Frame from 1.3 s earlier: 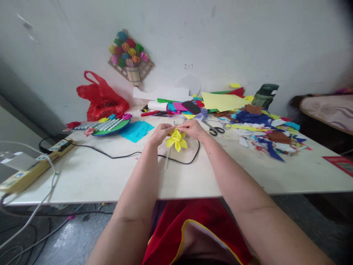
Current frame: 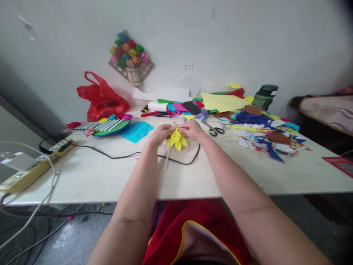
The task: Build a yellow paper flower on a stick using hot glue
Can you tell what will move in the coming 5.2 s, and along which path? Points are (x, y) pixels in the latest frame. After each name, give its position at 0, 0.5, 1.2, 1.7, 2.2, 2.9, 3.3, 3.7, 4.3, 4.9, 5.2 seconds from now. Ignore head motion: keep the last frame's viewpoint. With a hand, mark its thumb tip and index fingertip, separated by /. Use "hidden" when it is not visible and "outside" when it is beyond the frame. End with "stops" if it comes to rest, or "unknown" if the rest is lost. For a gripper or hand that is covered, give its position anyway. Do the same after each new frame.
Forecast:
left hand: (179, 130)/(175, 131) (173, 132)/(173, 129) (174, 127)/(173, 130) (176, 126)/(174, 131) (179, 129)/(175, 132) (177, 127)/(175, 132) (177, 131)/(175, 129) (178, 132)/(174, 128) (176, 130)/(173, 124) stops

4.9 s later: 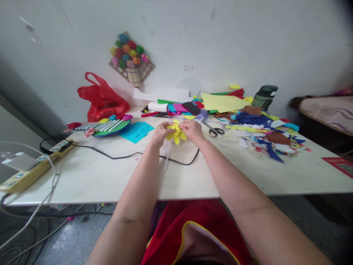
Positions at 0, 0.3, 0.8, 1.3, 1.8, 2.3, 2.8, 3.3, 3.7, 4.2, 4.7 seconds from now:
right hand: (180, 127)/(176, 126) (180, 126)/(177, 127) (179, 127)/(177, 129) (179, 127)/(175, 128) (179, 128)/(175, 128) (181, 130)/(177, 133) (180, 129)/(177, 129) (180, 128)/(178, 130) stops

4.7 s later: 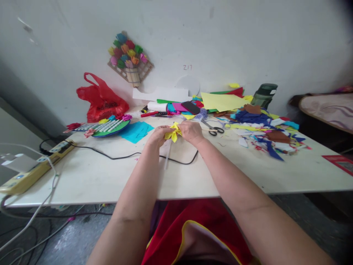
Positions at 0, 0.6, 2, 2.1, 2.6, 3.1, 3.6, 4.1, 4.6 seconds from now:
left hand: (176, 130)/(172, 129) (175, 127)/(174, 128) (172, 123)/(168, 129) (173, 123)/(169, 129) (174, 124)/(170, 129) (170, 124)/(171, 126) (172, 132)/(173, 127) (171, 125)/(173, 127) (173, 123)/(172, 128)

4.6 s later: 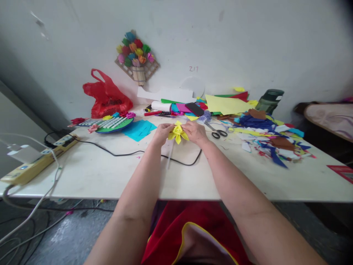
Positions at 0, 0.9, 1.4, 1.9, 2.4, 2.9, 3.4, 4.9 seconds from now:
yellow paper flower on a stick: (178, 132) (171, 126) (170, 127) (167, 127) (168, 128) (170, 128) stops
white hot glue gun: (172, 146) (172, 146) (184, 134) (192, 125) (195, 120) (190, 121) (189, 121) (185, 122)
left hand: (177, 123)/(176, 128) (165, 119)/(165, 123) (163, 120)/(164, 123) (160, 122)/(163, 124) (161, 122)/(163, 124) (162, 122)/(165, 126) stops
right hand: (183, 128)/(180, 127) (185, 137)/(182, 129) (188, 136)/(188, 134) (194, 131)/(194, 129) (189, 129)/(194, 130) (186, 129)/(188, 129) (186, 129)/(187, 128) (184, 129)/(185, 126)

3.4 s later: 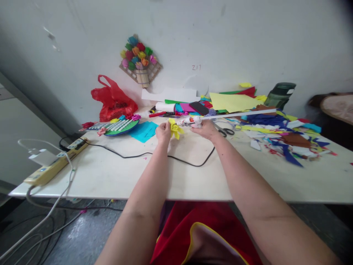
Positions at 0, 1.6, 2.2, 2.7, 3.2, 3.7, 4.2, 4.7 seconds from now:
yellow paper flower on a stick: (175, 129) (175, 130) (175, 129) (174, 129) (163, 125) (171, 125) (175, 128) (179, 131)
white hot glue gun: (193, 121) (189, 121) (189, 122) (194, 116) (195, 124) (187, 129) (185, 129) (175, 146)
left hand: (168, 123)/(170, 127) (168, 123)/(170, 127) (168, 123)/(170, 127) (166, 122)/(169, 127) (155, 118)/(158, 124) (164, 118)/(165, 123) (170, 119)/(170, 124) (177, 123)/(176, 127)
right hand: (191, 129)/(191, 127) (189, 128)/(190, 125) (189, 128)/(190, 125) (191, 126)/(196, 128) (194, 130)/(195, 128) (194, 133)/(189, 125) (191, 132)/(189, 130) (187, 127)/(184, 125)

